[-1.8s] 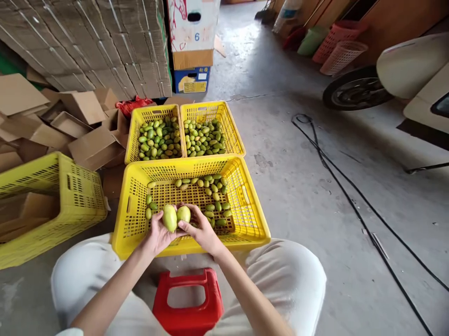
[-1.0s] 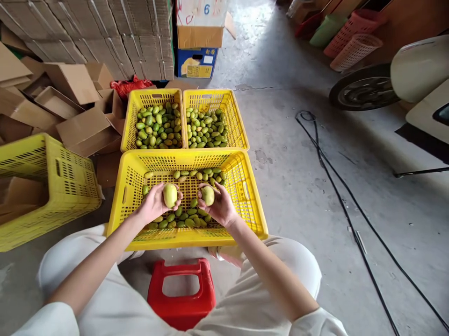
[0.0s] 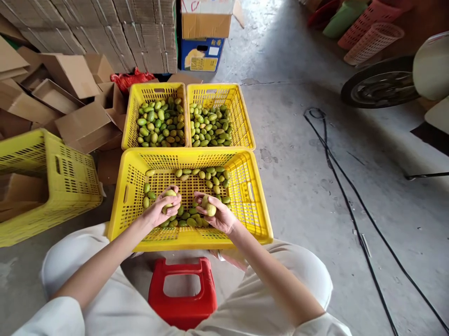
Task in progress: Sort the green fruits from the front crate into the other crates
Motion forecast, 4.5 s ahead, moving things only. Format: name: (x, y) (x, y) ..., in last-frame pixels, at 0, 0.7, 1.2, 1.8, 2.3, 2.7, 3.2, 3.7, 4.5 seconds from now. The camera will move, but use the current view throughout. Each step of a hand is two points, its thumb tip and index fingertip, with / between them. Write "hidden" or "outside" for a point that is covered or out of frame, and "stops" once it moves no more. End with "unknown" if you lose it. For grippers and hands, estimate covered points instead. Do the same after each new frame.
yellow-green mango: (169, 199) (169, 200) (177, 197) (175, 196) (180, 204) (172, 196) (172, 205) (173, 196) (171, 196)
small light green mango: (210, 208) (212, 205) (205, 198) (208, 197) (207, 204) (206, 194) (203, 203) (212, 201) (211, 202)
left hand: (180, 199)/(177, 195) (181, 197)/(177, 195) (177, 189)/(179, 190) (173, 183)/(177, 189) (189, 204)/(188, 202) (176, 191)/(177, 188) (178, 187)/(180, 198) (183, 195)/(180, 193) (181, 195)/(177, 191)
right hand: (207, 198)/(197, 195) (207, 196)/(208, 194) (208, 191)/(202, 188) (211, 192)/(204, 186) (204, 190)/(202, 199) (208, 195)/(208, 187) (202, 193)/(199, 197) (207, 194)/(209, 193) (206, 194)/(209, 195)

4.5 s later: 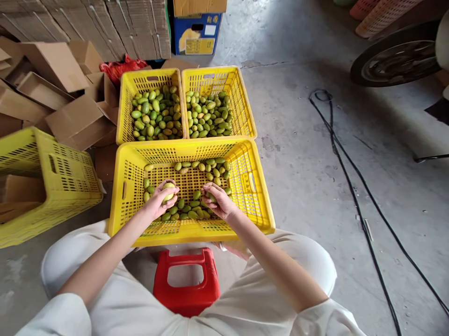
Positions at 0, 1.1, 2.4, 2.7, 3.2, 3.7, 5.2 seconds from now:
small light green mango: (210, 196) (206, 192) (210, 190) (221, 190) (214, 184) (217, 187) (211, 184)
left hand: (178, 190)/(174, 186) (181, 192)/(179, 188) (177, 183)/(177, 186) (175, 183)/(177, 185) (179, 185)/(174, 190) (176, 182)/(176, 178) (174, 183)/(177, 176)
right hand: (204, 187)/(208, 188) (202, 185)/(205, 185) (211, 178)/(207, 181) (216, 179)/(217, 177) (221, 175)/(214, 173) (218, 176)/(215, 175) (215, 176)/(210, 175)

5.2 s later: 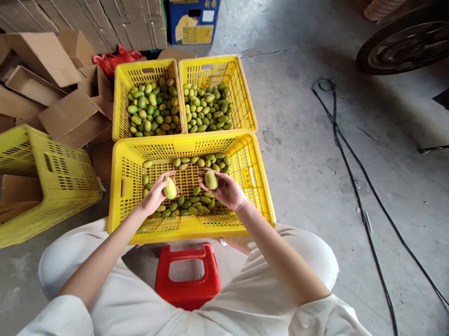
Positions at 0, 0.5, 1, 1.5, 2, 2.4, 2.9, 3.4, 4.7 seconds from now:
yellow-green mango: (169, 188) (167, 188) (160, 187) (165, 183) (165, 189) (158, 191) (163, 186) (164, 189) (163, 191)
small light green mango: (210, 180) (221, 187) (218, 187) (213, 177) (218, 188) (219, 188) (216, 181) (215, 181) (222, 188)
left hand: (173, 180)/(176, 173) (174, 182)/(175, 175) (172, 183)/(166, 181) (169, 178)/(165, 175) (173, 179)/(174, 174) (167, 177)/(163, 181) (164, 174)/(164, 177) (166, 176)/(171, 182) (169, 178)/(167, 182)
right hand: (214, 171)/(209, 171) (215, 170)/(211, 177) (212, 178)/(216, 176) (215, 175)/(213, 166) (212, 173)/(207, 177) (211, 177)/(210, 178) (214, 176)/(212, 169) (214, 170)/(211, 172) (216, 170)/(220, 182)

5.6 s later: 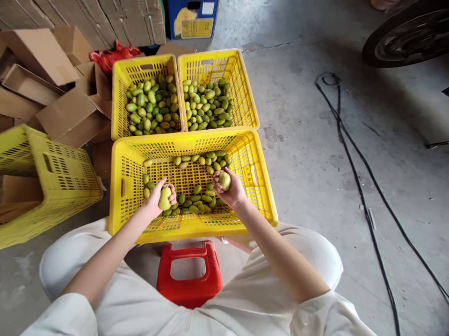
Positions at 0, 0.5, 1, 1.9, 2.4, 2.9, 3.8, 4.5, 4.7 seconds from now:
yellow-green mango: (165, 198) (157, 190) (166, 184) (170, 192) (162, 195) (161, 191) (158, 192) (162, 188) (162, 193)
small light green mango: (224, 180) (222, 187) (208, 183) (214, 177) (223, 183) (221, 185) (215, 187) (218, 187) (222, 184)
left hand: (169, 177)/(172, 189) (167, 179)/(164, 180) (160, 176)/(166, 176) (172, 182)/(177, 182) (169, 175)/(171, 186) (168, 183)/(165, 182) (169, 179)/(167, 181) (172, 183)/(169, 181) (172, 180)/(170, 187)
right hand: (221, 167)/(219, 172) (215, 170)/(220, 178) (213, 175)/(209, 171) (219, 170)/(216, 169) (221, 167)/(219, 174) (214, 171)/(218, 173) (206, 181)/(209, 180) (211, 178)/(211, 175) (215, 170)/(214, 177)

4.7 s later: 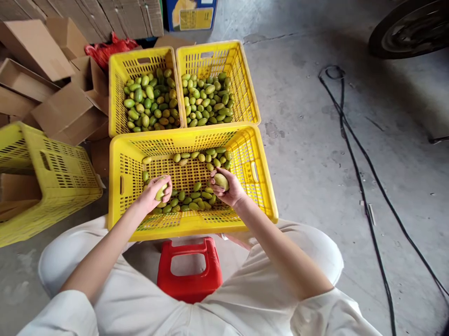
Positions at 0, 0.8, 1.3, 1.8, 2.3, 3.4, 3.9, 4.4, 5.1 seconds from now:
yellow-green mango: (161, 190) (161, 190) (162, 185) (165, 193) (159, 186) (166, 189) (151, 152) hidden hidden
small light green mango: (221, 181) (218, 187) (227, 179) (219, 177) (231, 174) (212, 181) (207, 159) hidden hidden
left hand: (171, 178)/(169, 185) (167, 175)/(172, 185) (165, 176)/(162, 174) (172, 176)/(176, 184) (162, 168)/(165, 179) (172, 179)/(169, 180) (153, 138)/(151, 137) (170, 181)/(163, 182) (184, 201)/(185, 192)
right hand: (214, 167)/(213, 174) (210, 177)/(209, 175) (220, 167)/(223, 163) (218, 167)/(218, 168) (224, 168)/(228, 162) (214, 175)/(211, 172) (209, 151)/(207, 150) (199, 178)/(198, 176) (187, 200)/(184, 198)

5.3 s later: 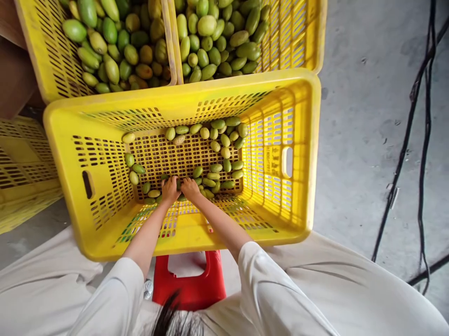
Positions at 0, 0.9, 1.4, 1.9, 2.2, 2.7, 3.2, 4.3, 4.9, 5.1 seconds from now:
green mango: (169, 189) (130, 252) (129, 324) (154, 299) (148, 299) (145, 292) (147, 281) (145, 280) (149, 286) (150, 257)
small dark green mango: (188, 189) (192, 248) (227, 335) (211, 302) (215, 286) (211, 297) (210, 282) (210, 284) (208, 275) (211, 261)
left hand: (181, 191)/(180, 181) (127, 228)/(138, 233) (147, 323)/(139, 293) (150, 315)/(154, 274) (156, 292)/(159, 278) (159, 296)/(156, 273) (147, 295)/(150, 261) (141, 276)/(151, 257) (150, 276)/(154, 264) (142, 259)/(149, 241)
right hand: (184, 189)/(181, 188) (180, 231)/(186, 228) (228, 331)/(228, 300) (223, 319)/(217, 279) (214, 273)/(213, 261) (204, 292)/(213, 270) (215, 295)/(213, 263) (219, 275)/(206, 262) (211, 262)/(202, 256) (225, 254)/(211, 245)

